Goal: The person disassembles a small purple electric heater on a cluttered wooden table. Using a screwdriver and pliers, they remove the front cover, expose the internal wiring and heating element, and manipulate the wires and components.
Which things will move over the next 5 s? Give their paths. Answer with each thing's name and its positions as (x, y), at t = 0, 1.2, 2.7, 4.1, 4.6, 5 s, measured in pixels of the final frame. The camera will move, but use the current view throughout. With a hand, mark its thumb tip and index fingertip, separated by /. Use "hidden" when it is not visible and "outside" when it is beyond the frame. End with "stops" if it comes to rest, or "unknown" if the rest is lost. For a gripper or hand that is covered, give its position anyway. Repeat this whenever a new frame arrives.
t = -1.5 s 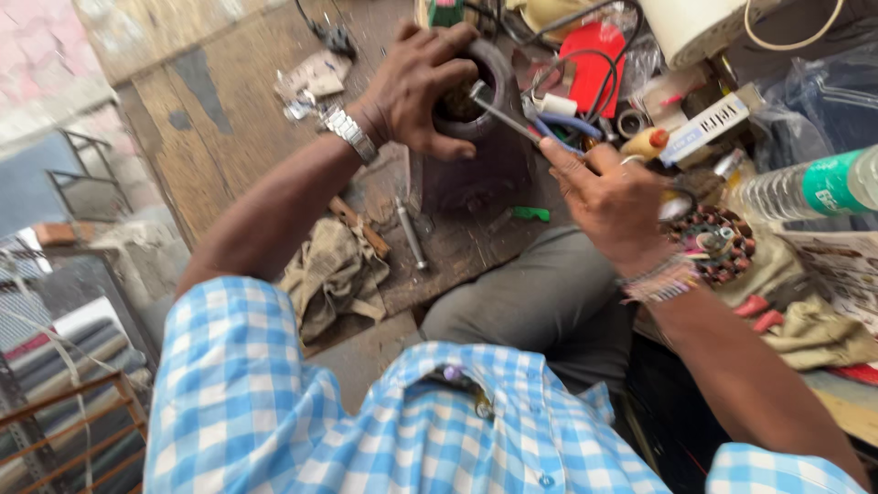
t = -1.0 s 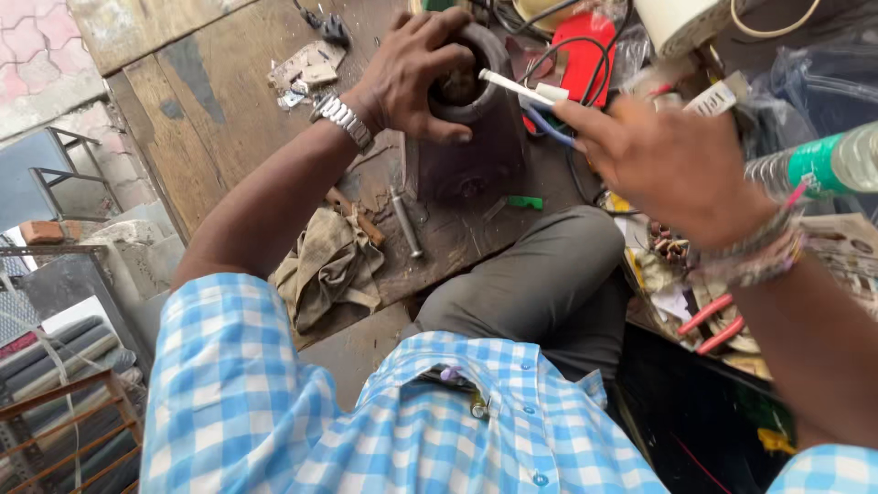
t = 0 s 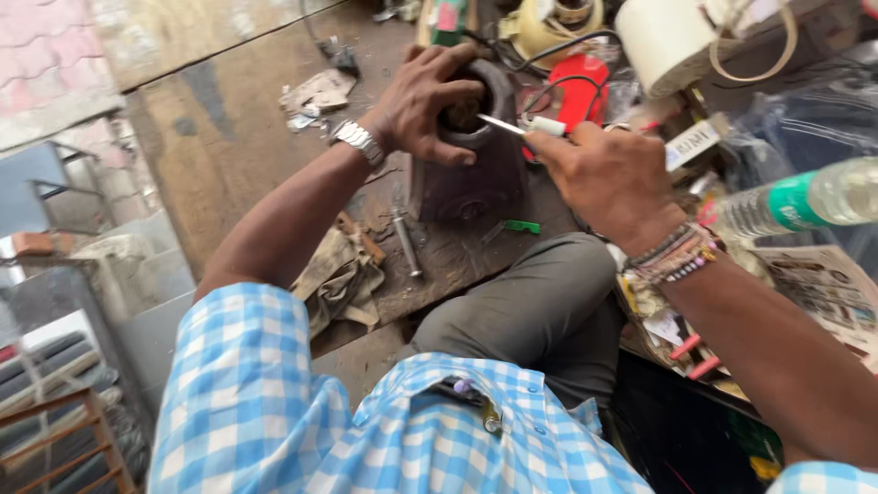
black-handled screwdriver: (528, 134) (537, 82) (529, 115) (522, 141) (536, 132) (522, 97)
left hand: (467, 160)/(478, 87) (473, 143)/(465, 72) (468, 158)/(478, 87) (457, 162)/(463, 81) (463, 143)/(442, 73) (466, 146)/(458, 61)
right hand: (542, 157)/(532, 144) (557, 115)/(552, 90) (559, 128)/(542, 113) (532, 158)/(525, 130) (556, 175)/(553, 143) (552, 119)/(547, 100)

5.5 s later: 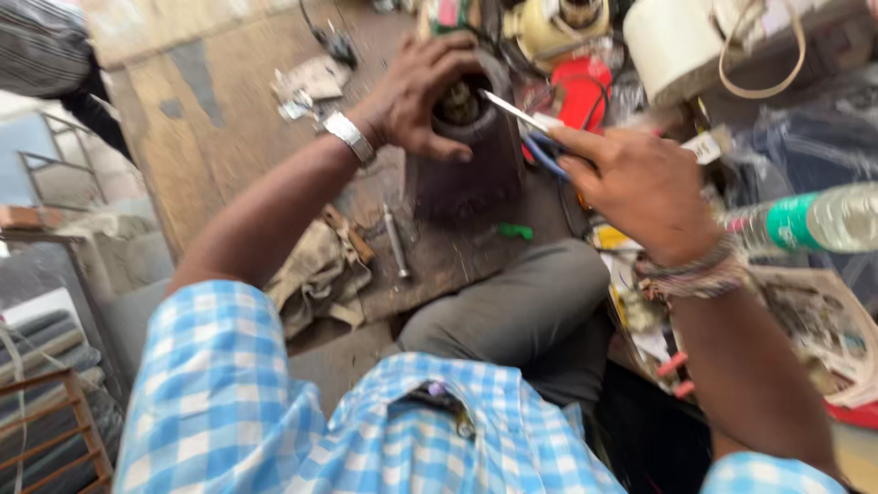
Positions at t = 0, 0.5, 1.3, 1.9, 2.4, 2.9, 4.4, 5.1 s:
purple appliance body: (464, 148) (464, 148) (464, 148) (464, 148) (464, 148) (482, 123) (490, 138) (503, 132)
black-handled screwdriver: (546, 129) (598, 187) (584, 200) (642, 201) (561, 173) hidden (591, 176) (591, 176)
small round tan coupler: (458, 102) (476, 91) (388, 77) (606, 164) (594, 122) (594, 122) hidden hidden
left hand: (468, 155)/(483, 59) (459, 93)/(468, 59) (365, 64)/(381, 69) (604, 158)/(597, 139) (403, 206)/(398, 193) (417, 122)/(438, 137) (521, 256)/(501, 180) (543, 224)/(525, 167)
right hand: (574, 171)/(567, 138) (570, 209)/(597, 180) (559, 219)/(581, 195) (613, 215)/(643, 198) (560, 189)/(573, 157) (557, 100)/(524, 95) (541, 222)/(548, 211) (593, 180)/(603, 174)

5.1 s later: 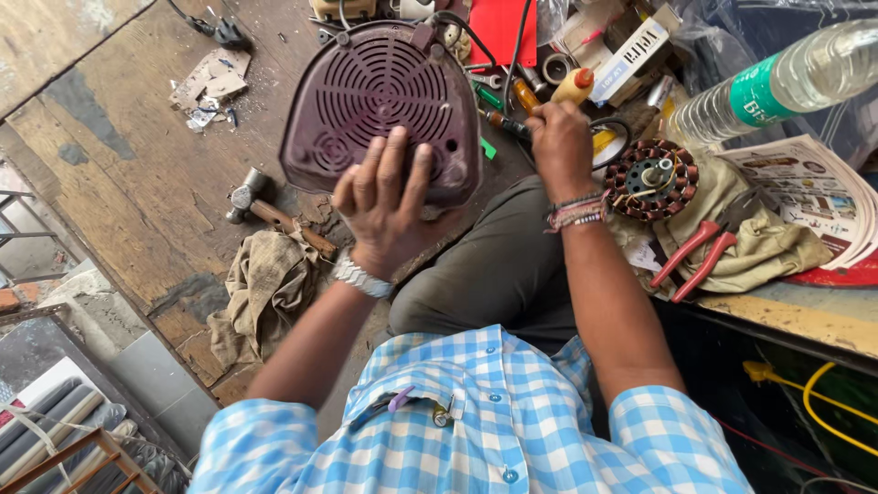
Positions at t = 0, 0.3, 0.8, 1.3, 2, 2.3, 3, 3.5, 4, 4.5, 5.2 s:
purple appliance body: (384, 117) (387, 105) (381, 97) (366, 100) (364, 97) (362, 99) (360, 103) stops
orange-handled screwdriver: (524, 93) (524, 84) (540, 68) (530, 121) (533, 89) (512, 90) (475, 105) (443, 107) (409, 109) (454, 92) (478, 103)
left hand: (468, 197)/(426, 144) (470, 186)/(429, 141) (474, 171)/(428, 130) (454, 169)/(409, 128) (449, 172)/(481, 123) (451, 177)/(474, 127) (458, 178)/(461, 86) (451, 173)/(454, 94) (453, 177)/(453, 94) (457, 183)/(458, 104) (457, 181)/(457, 107)
right hand: (525, 123)/(534, 114) (541, 88)/(543, 85) (548, 86)/(562, 55) (516, 129)/(536, 86) (512, 64)/outside (501, 76)/(566, 12) (481, 76)/outside (558, 28)/(557, 71) outside/(415, 24) outside outside/(496, 4)

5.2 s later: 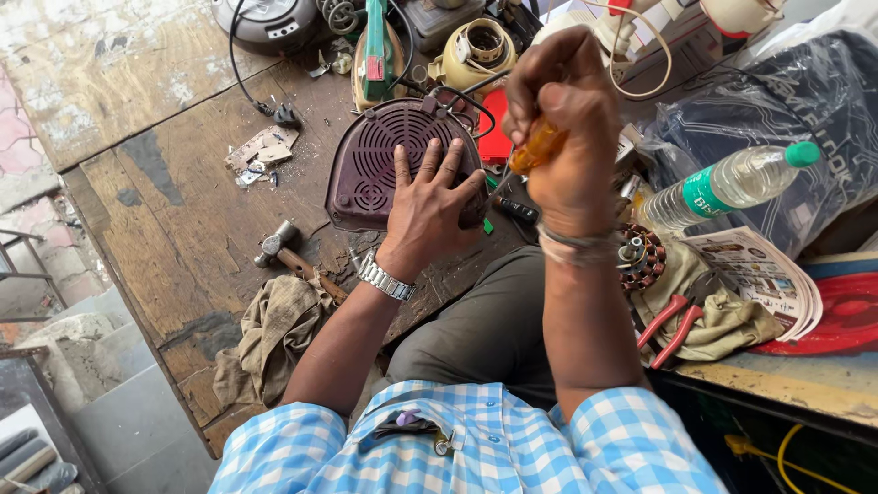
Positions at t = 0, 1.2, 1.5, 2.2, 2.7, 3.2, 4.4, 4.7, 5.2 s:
orange-handled screwdriver: (524, 158) (528, 157) (506, 185) (518, 161) (511, 168) (515, 165) (509, 163) (511, 158) (511, 150)
left hand: (477, 234)/(483, 174) (477, 234)/(484, 175) (475, 233)/(485, 174) (473, 237)/(483, 176) (477, 236)/(484, 172) (478, 233)/(486, 174) (470, 221)/(481, 205) stops
right hand: (558, 86)/(537, 99) (552, 73)/(542, 93) (558, 94)/(531, 109) (554, 82)/(545, 85) (550, 102)/(540, 93) (538, 102)/(530, 99) (519, 95)/(506, 99) (516, 81)/(505, 95) (513, 84)/(499, 83)

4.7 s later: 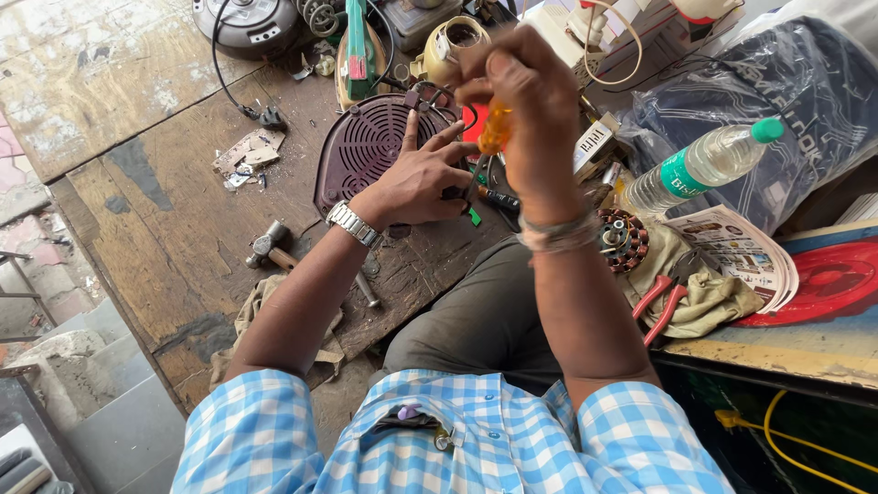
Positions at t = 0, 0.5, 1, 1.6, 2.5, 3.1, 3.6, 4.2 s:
orange-handled screwdriver: (492, 139) (492, 130) (489, 141) (484, 144) (475, 125) (543, 92) (593, 59) (478, 155)
left hand: (457, 210)/(469, 197) (458, 212)/(473, 197) (459, 213)/(473, 200) (462, 216)/(469, 200) (460, 206)/(469, 191) (469, 198)/(470, 191) (423, 141)/(419, 139) (348, 170)/(341, 155)
right hand: (494, 62)/(484, 78) (491, 64)/(478, 66) (499, 73)/(500, 59) (501, 56)/(500, 70) (462, 51)/(463, 44) (577, 44)/(582, 27) (554, 64)/(587, 32) (479, 150)/(450, 116)

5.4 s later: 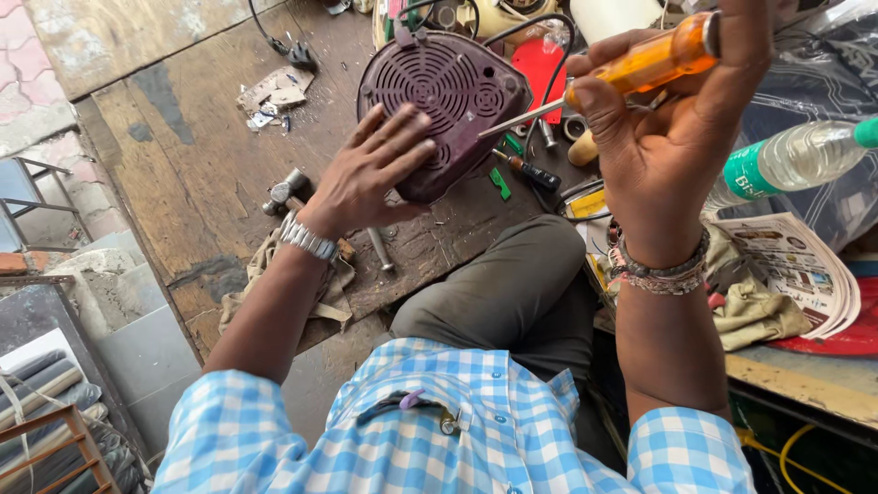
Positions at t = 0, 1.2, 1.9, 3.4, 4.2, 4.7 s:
orange-handled screwdriver: (604, 82) (536, 119) hidden (525, 133) hidden hidden
left hand: (422, 214)/(422, 135) (486, 185)/(464, 129) (480, 202)/(484, 131) (480, 205)/(481, 139) (485, 207)/(487, 148) (481, 206)/(485, 152)
right hand: (580, 87)/(714, 11) (501, 122)/(573, 47) (542, 101)/(503, 140) (561, 73)/(524, 53) (513, 156)/(510, 186) (466, 112)/(475, 156)

